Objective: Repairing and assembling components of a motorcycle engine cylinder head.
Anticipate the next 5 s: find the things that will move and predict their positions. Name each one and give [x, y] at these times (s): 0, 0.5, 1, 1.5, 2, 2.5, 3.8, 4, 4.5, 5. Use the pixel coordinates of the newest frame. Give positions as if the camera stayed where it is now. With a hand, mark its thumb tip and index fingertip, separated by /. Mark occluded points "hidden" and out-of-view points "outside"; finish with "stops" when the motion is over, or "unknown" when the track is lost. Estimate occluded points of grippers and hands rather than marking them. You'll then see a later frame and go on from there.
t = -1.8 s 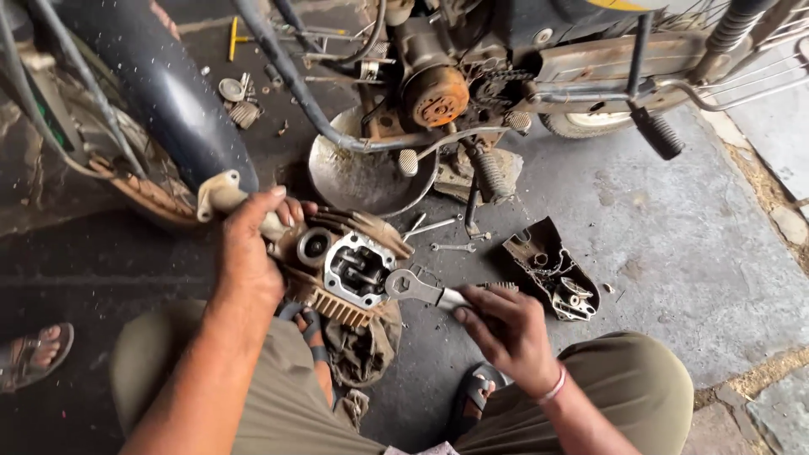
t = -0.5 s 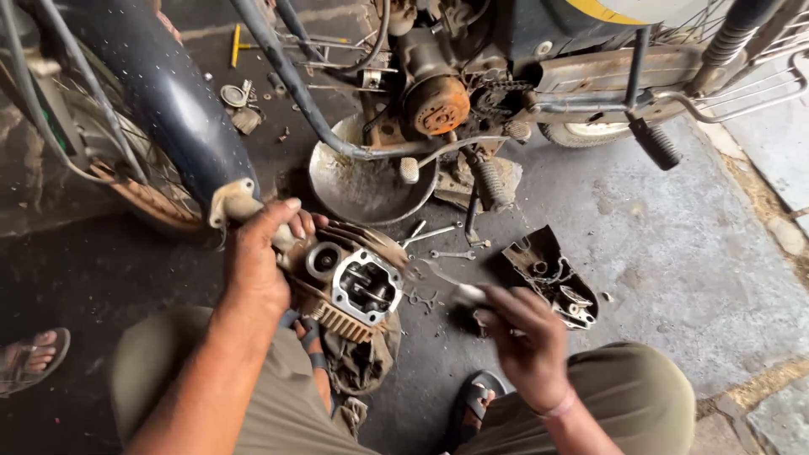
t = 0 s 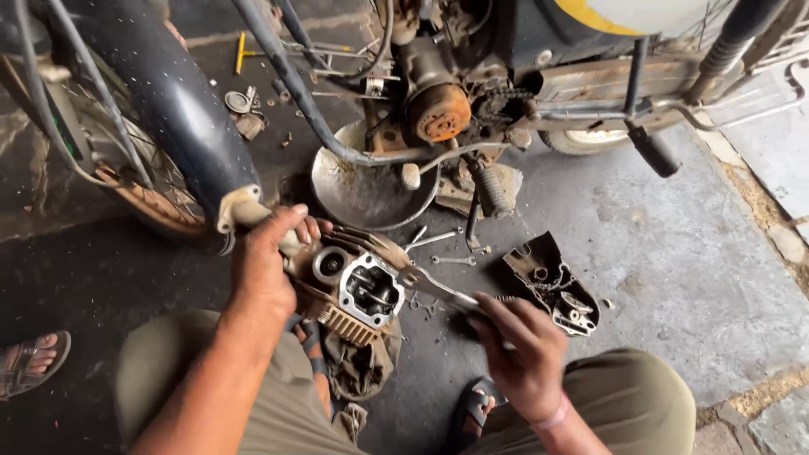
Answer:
flat ring-ended wrench: [460, 300] [459, 302] [451, 304] [455, 309] [451, 303] [455, 310] [451, 310] [453, 309] [435, 301] [433, 297]
left hand: [297, 208]/[296, 228] [295, 211]/[292, 233] [292, 210]/[289, 232] [292, 214]/[290, 235] [299, 215]/[296, 237] [300, 215]/[297, 238] [311, 218]/[306, 239] stops
right hand: [480, 317]/[485, 293] [477, 319]/[486, 297] [466, 325]/[471, 301] [464, 328]/[469, 301] [457, 326]/[461, 299] [458, 331]/[460, 302] [455, 327]/[459, 299] [448, 328]/[456, 298] [441, 322]/[444, 290] [440, 322]/[446, 292]

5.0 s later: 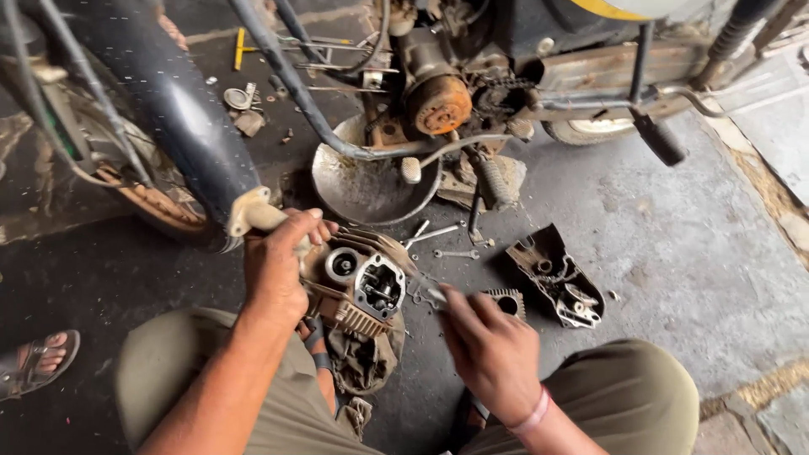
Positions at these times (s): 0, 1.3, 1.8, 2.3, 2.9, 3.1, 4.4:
finned cylinder head with intake pipe: [355, 277] [336, 254] [339, 254] [343, 257] [344, 269] [342, 268] [361, 280]
flat ring-ended wrench: [436, 294] [453, 328] [438, 320] [455, 318] [443, 328] [439, 330] [468, 319]
left hand: [313, 215]/[309, 232] [269, 197]/[273, 219] [272, 198]/[272, 222] [274, 203]/[276, 226] [287, 204]/[290, 230] [289, 205]/[290, 229] [331, 215]/[326, 233]
right hand: [443, 320]/[449, 290] [460, 346]/[462, 320] [447, 341]/[447, 311] [453, 339]/[454, 319] [450, 340]/[451, 318] [447, 343]/[446, 320] [464, 341]/[470, 317]

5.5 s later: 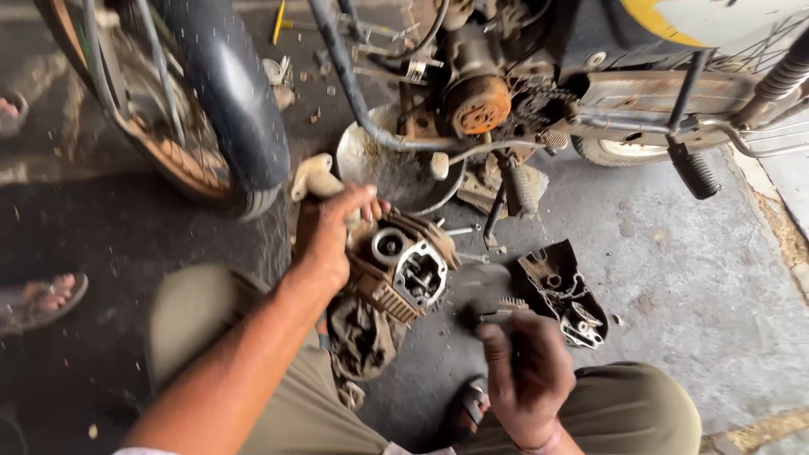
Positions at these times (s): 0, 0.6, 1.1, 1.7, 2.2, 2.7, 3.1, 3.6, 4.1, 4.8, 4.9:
flat ring-ended wrench: [490, 311] [442, 316] [446, 313] [449, 327] [441, 325] [443, 323] [484, 317] [471, 319] [451, 315] [519, 330] [445, 319]
left hand: [367, 197]/[360, 217] [365, 197]/[358, 213] [365, 195]/[358, 211] [361, 194]/[357, 213] [360, 199]/[355, 213] [366, 192]/[359, 209] [367, 194]/[358, 209] [361, 194]/[356, 208] [356, 194]/[351, 212] [342, 191]/[341, 209] [338, 191]/[338, 211]
right hand: [477, 329]/[477, 322] [459, 330]/[459, 315] [468, 335]/[474, 321] [458, 340]/[466, 325] [450, 341]/[455, 333] [465, 344]/[463, 320] [475, 336]/[479, 326] [459, 336]/[472, 330] [456, 336]/[464, 321] [501, 344]/[496, 324] [477, 356]/[471, 328]

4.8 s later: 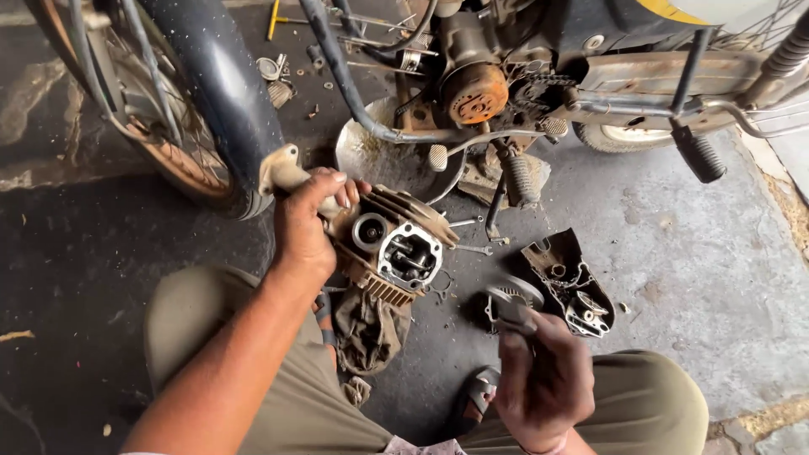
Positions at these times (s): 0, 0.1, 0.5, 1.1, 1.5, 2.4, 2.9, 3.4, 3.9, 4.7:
flat ring-ended wrench: [516, 318] [444, 310] [476, 305] [483, 310] [474, 311] [474, 312] [473, 309] [487, 304] [475, 308] [482, 312]
right hand: [498, 334]/[492, 313] [477, 346]/[469, 318] [469, 325]/[468, 312] [491, 322]/[498, 307] [486, 334]/[496, 319] [474, 333]/[481, 313] [476, 332]/[483, 312] [481, 323]/[490, 311] [469, 324]/[480, 310] [465, 324]/[470, 315]

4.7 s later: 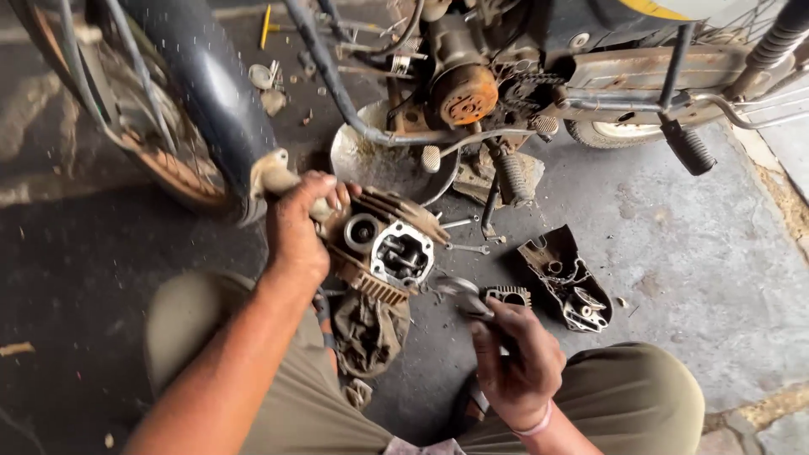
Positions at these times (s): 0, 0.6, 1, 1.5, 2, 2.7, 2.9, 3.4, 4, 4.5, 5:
flat ring-ended wrench: [479, 310] [450, 308] [482, 294] [521, 308] [475, 304] [459, 307] [462, 306] [483, 303] [465, 303] [467, 298] [508, 286]
right hand: [462, 322]/[468, 313] [460, 322]/[469, 313] [474, 313]/[480, 303] [507, 326]/[515, 305] [484, 324]/[485, 299] [469, 326]/[469, 306] [496, 331]/[487, 306] [491, 315]/[487, 301] [467, 318]/[471, 300] [466, 313]/[473, 293] [487, 309]/[483, 303]

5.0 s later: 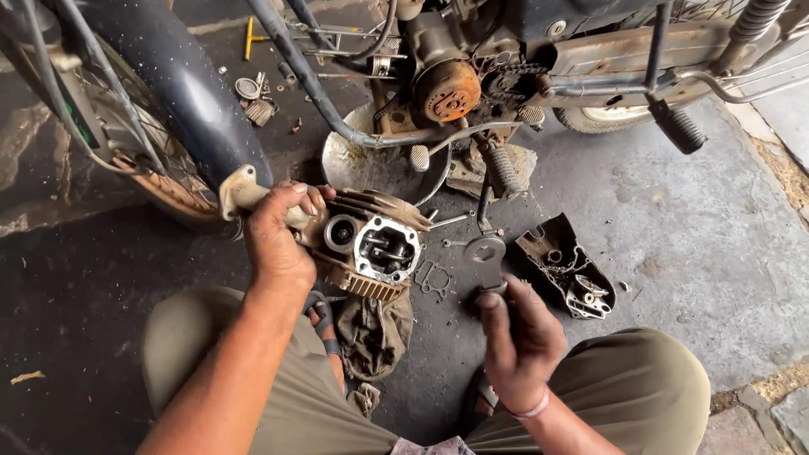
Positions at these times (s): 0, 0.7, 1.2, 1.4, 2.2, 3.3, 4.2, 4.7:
finned cylinder head with intake pipe: [359, 244] [363, 251] [359, 250] [360, 251] [361, 247] [362, 260] [363, 255] [367, 267]
flat ring-ended wrench: [490, 281] [459, 299] [455, 298] [430, 302] [493, 303] [427, 307] [455, 299] [449, 300]
left hand: [296, 199]/[299, 214] [302, 200]/[303, 217] [299, 198]/[302, 215] [301, 200]/[303, 217] [301, 202]/[303, 217] [303, 208]/[304, 224] [305, 206]/[308, 218] [321, 209]/[320, 223]
right hand: [471, 304]/[467, 299] [453, 317]/[456, 299] [460, 319]/[463, 299] [441, 317]/[443, 293] [475, 321]/[481, 297] [445, 326]/[443, 299] [455, 314]/[458, 289] [444, 311]/[453, 284]

